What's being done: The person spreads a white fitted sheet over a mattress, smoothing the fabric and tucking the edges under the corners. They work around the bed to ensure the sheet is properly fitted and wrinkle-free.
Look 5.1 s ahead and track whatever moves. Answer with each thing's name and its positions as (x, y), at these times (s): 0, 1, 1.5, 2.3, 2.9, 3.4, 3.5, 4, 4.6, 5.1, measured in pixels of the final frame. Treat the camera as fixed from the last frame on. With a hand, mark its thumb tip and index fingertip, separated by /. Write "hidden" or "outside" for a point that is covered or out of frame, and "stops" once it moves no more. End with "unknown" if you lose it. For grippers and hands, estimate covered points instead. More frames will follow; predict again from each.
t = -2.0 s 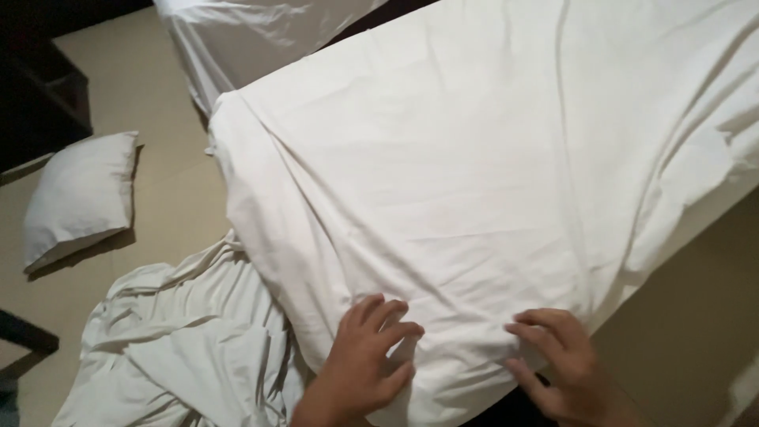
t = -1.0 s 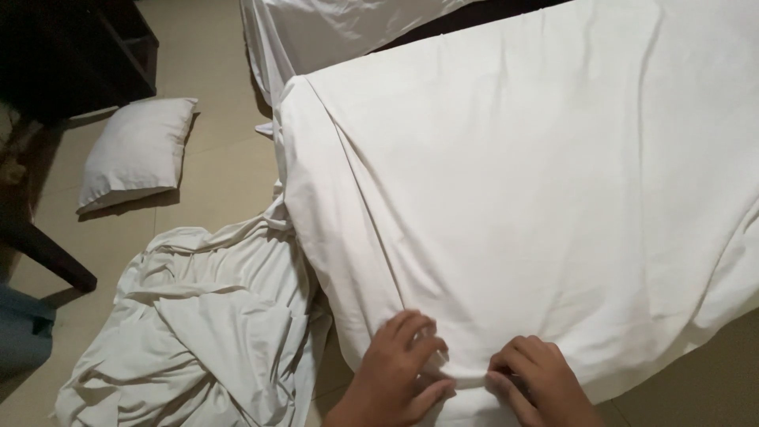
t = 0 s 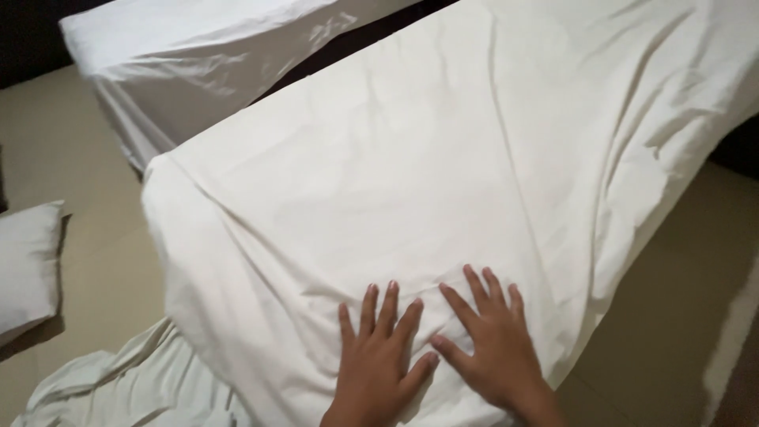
off-white fitted sheet: (463, 166) (482, 103) stops
left hand: (436, 357)/(416, 302) (445, 331)/(432, 258) (380, 310)/(328, 153) unknown
right hand: (432, 337)/(441, 281) (494, 288)/(492, 240) (644, 235)/(630, 149) (614, 191)/(553, 77) outside (403, 4)/outside (483, 39)/outside outside unknown

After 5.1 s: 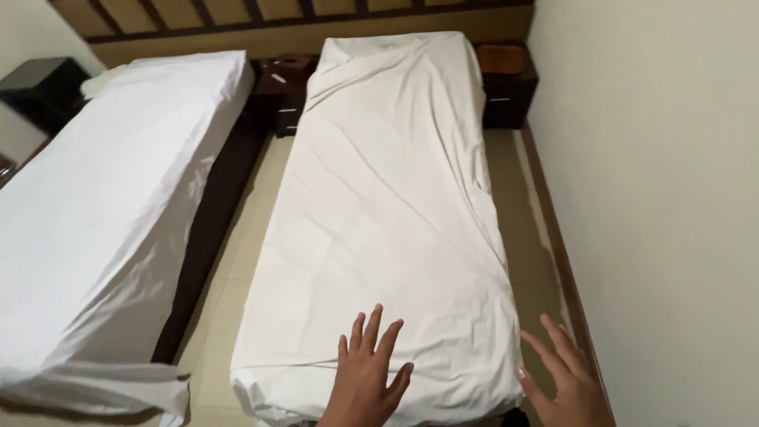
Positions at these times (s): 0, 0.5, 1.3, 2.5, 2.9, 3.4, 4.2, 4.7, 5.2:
left hand: (409, 365)/(400, 318) (435, 392)/(433, 337) outside outside outside outside/(301, 422) (363, 404)/(352, 370) (382, 372)/(375, 349) (382, 375)/(375, 350)
right hand: (520, 371)/(523, 331) (549, 419)/(560, 374) outside outside outside outside (414, 411)/(419, 379) (410, 369)/(417, 343) (409, 369)/(415, 345)

